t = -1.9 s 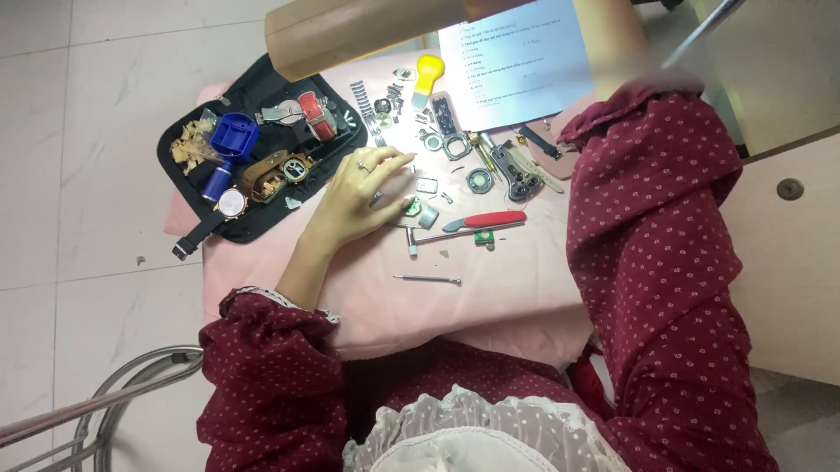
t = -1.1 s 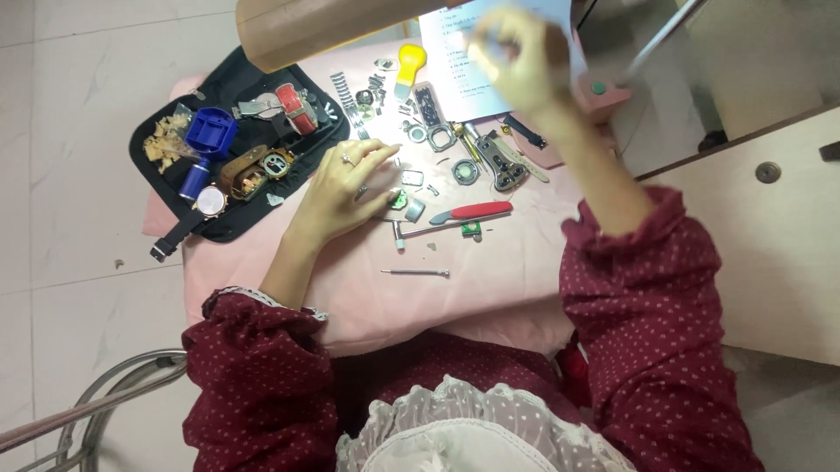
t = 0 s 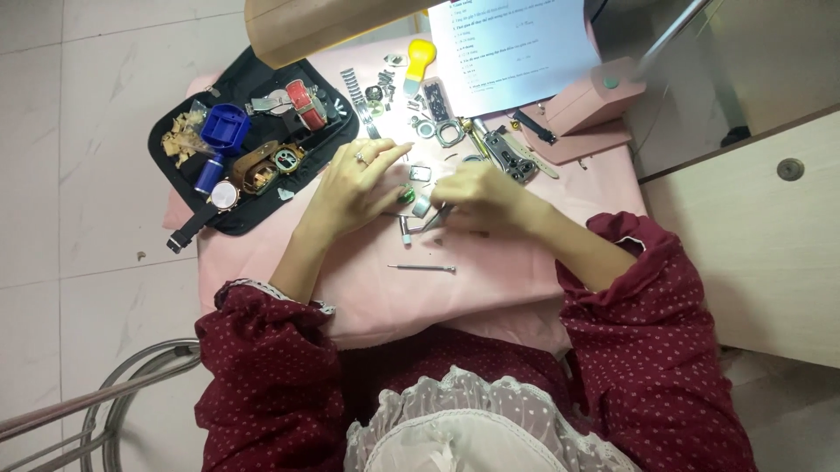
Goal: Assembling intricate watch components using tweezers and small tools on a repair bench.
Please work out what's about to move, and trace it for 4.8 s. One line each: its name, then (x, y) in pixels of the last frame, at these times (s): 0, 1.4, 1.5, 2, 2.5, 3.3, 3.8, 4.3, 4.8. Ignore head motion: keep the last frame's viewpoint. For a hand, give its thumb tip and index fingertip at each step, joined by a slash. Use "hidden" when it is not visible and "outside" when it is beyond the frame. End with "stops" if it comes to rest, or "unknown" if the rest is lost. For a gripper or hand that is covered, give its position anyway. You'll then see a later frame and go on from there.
metal tweezers: (434, 218) (442, 265) stops
precision screwdriver with dark cap: hidden (391, 216) (391, 216) (391, 216) (391, 216) (374, 215) (369, 226) (365, 220) (411, 164)
left hand: (402, 188)/(407, 148) (398, 183)/(402, 144) (398, 182)/(403, 144) (390, 172)/(401, 140) (379, 163)/(393, 132) (368, 149)/(376, 120) stops
right hand: (433, 220)/(441, 207) (440, 182)/(440, 176) (451, 158)/(450, 153) (439, 185)/(441, 182) (409, 272)/(413, 263) (385, 227)/(383, 208) (383, 226)/(382, 211) (375, 221)/(360, 210) (408, 165)/(403, 147)

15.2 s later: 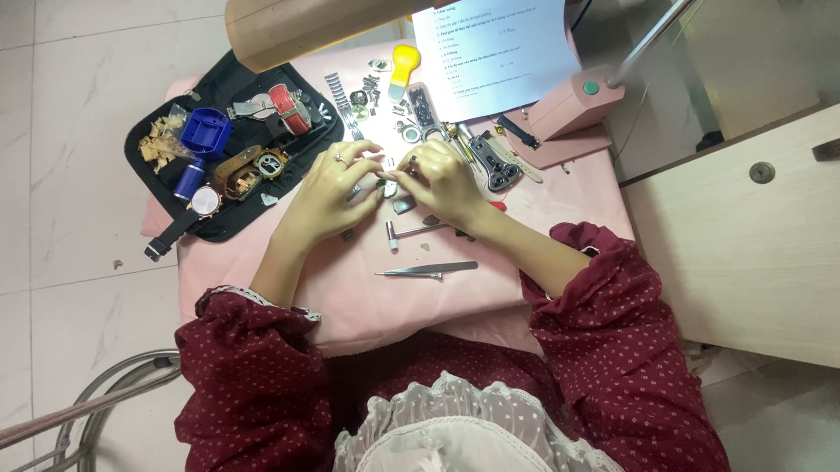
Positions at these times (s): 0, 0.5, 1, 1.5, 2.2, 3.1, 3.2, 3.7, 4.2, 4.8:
metal tweezers: (430, 267) (430, 267) (430, 267) (430, 267) (430, 267) (430, 267) (430, 267) (422, 273) (416, 262) (416, 193)
precision screwdriver with dark cap: (407, 167) (407, 166) (406, 167) (406, 166) (410, 162) (419, 206) (420, 207) (428, 209) stops
right hand: (398, 172)/(403, 171) (397, 172)/(406, 172) (395, 171)/(401, 173) (396, 172)/(403, 172) (400, 167)/(406, 167) (415, 222)/(419, 214) (411, 246)/(410, 237) (412, 285)/(411, 273) (399, 270)/(396, 262) (402, 165)/(393, 149)

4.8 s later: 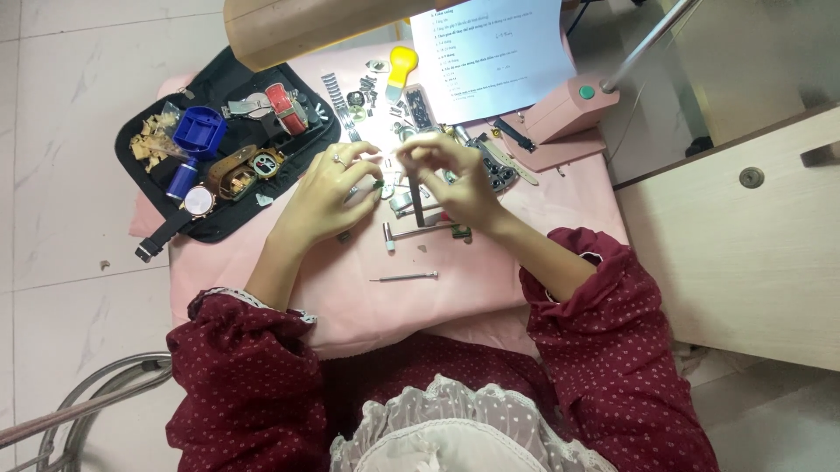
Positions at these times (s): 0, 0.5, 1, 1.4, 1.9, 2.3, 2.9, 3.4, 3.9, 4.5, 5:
metal tweezers: (415, 194) (384, 165) (432, 129) (434, 143) (425, 156) stops
right hand: (402, 166)/(393, 150) (416, 156)/(410, 118) (409, 150)/(409, 141) (411, 150)/(407, 136) (405, 169)/(405, 167) stops

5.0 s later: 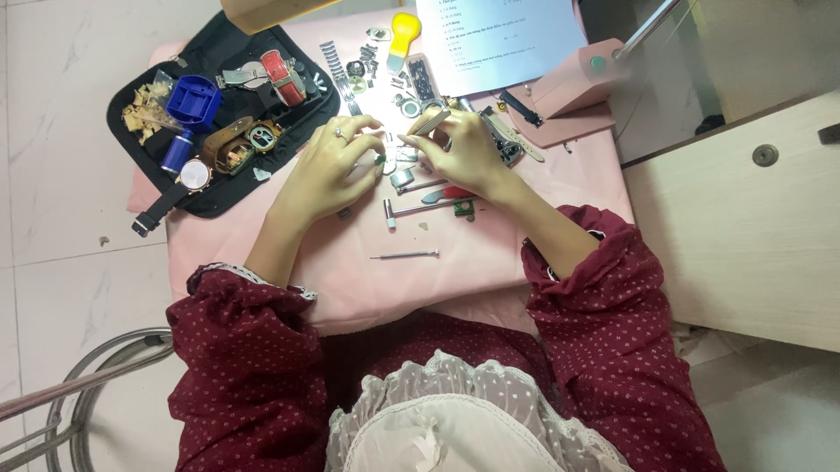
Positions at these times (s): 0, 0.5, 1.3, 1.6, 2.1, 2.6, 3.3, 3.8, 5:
left hand: (379, 172)/(378, 155) (378, 172)/(378, 154) (379, 172)/(379, 154) (379, 172)/(379, 154) (379, 172)/(379, 154) (379, 172)/(378, 154) (379, 169)/(377, 153) (378, 170)/(377, 153) (382, 167)/(395, 146)

